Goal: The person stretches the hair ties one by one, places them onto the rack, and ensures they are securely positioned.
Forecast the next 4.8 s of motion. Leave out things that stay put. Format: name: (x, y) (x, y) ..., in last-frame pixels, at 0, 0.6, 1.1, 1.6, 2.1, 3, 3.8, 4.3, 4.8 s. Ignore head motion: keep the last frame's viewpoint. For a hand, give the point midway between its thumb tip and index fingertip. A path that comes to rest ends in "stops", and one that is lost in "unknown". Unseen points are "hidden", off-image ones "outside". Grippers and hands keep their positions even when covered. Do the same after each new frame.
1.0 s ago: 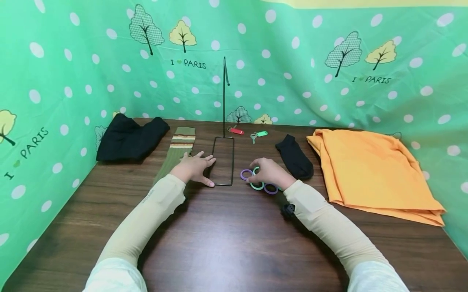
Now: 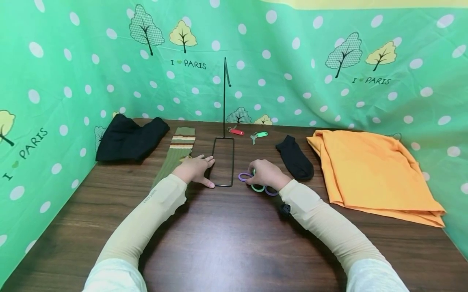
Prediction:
purple hair tie: (245, 177) (242, 173) (237, 155) (235, 117) (228, 85) (227, 79) stops
right hand: (255, 180) (253, 176) (248, 158) (247, 119) (241, 86) (246, 100) (260, 136) (264, 156) (268, 168)

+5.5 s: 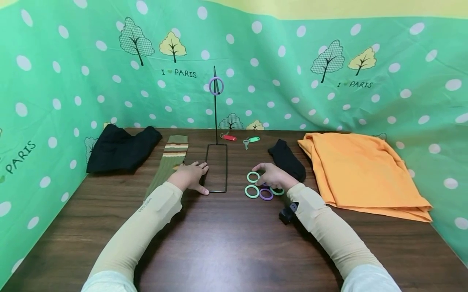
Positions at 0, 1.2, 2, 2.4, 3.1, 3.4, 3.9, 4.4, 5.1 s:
mint green hair tie: (253, 177) (247, 173) (236, 164) (230, 154) (226, 123) (224, 102) (219, 89) (216, 86) (216, 86)
right hand: (261, 179) (254, 175) (243, 166) (237, 157) (233, 125) (231, 103) (226, 90) (232, 98) (242, 125)

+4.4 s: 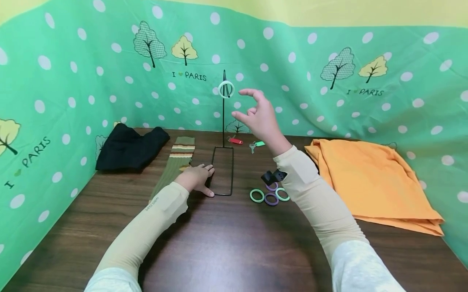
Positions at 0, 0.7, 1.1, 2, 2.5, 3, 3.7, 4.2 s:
right hand: (242, 101) (251, 128) (258, 137) (265, 163) (263, 180) (262, 192) (266, 199) (264, 199)

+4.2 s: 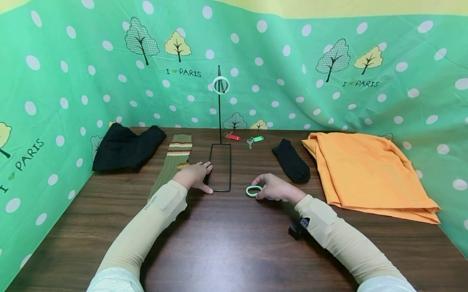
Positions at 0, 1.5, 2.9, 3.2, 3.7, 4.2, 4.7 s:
mint green hair tie: (254, 191) (233, 150) (225, 88) (221, 88) stops
right hand: (262, 194) (240, 154) (231, 89) (234, 88) (244, 103) (253, 124) (259, 138)

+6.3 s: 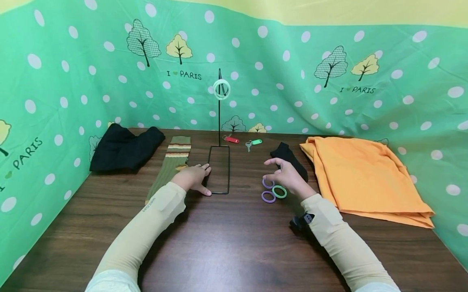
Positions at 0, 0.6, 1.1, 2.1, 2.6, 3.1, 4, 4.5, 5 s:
purple hair tie: (268, 182) (268, 182) (268, 182) (260, 177) (252, 171) (243, 161) (231, 135) (228, 116) (225, 94)
right hand: (271, 171) (274, 179) (276, 185) (268, 180) (259, 174) (251, 165) (237, 139) (233, 119) (231, 96)

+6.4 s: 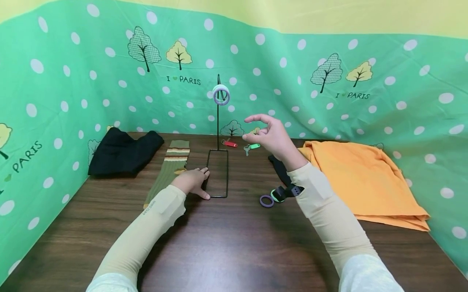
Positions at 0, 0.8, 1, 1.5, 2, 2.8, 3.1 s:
right hand: (251, 129) (265, 153) (269, 159) (277, 174) (283, 187) (285, 199) (283, 195)

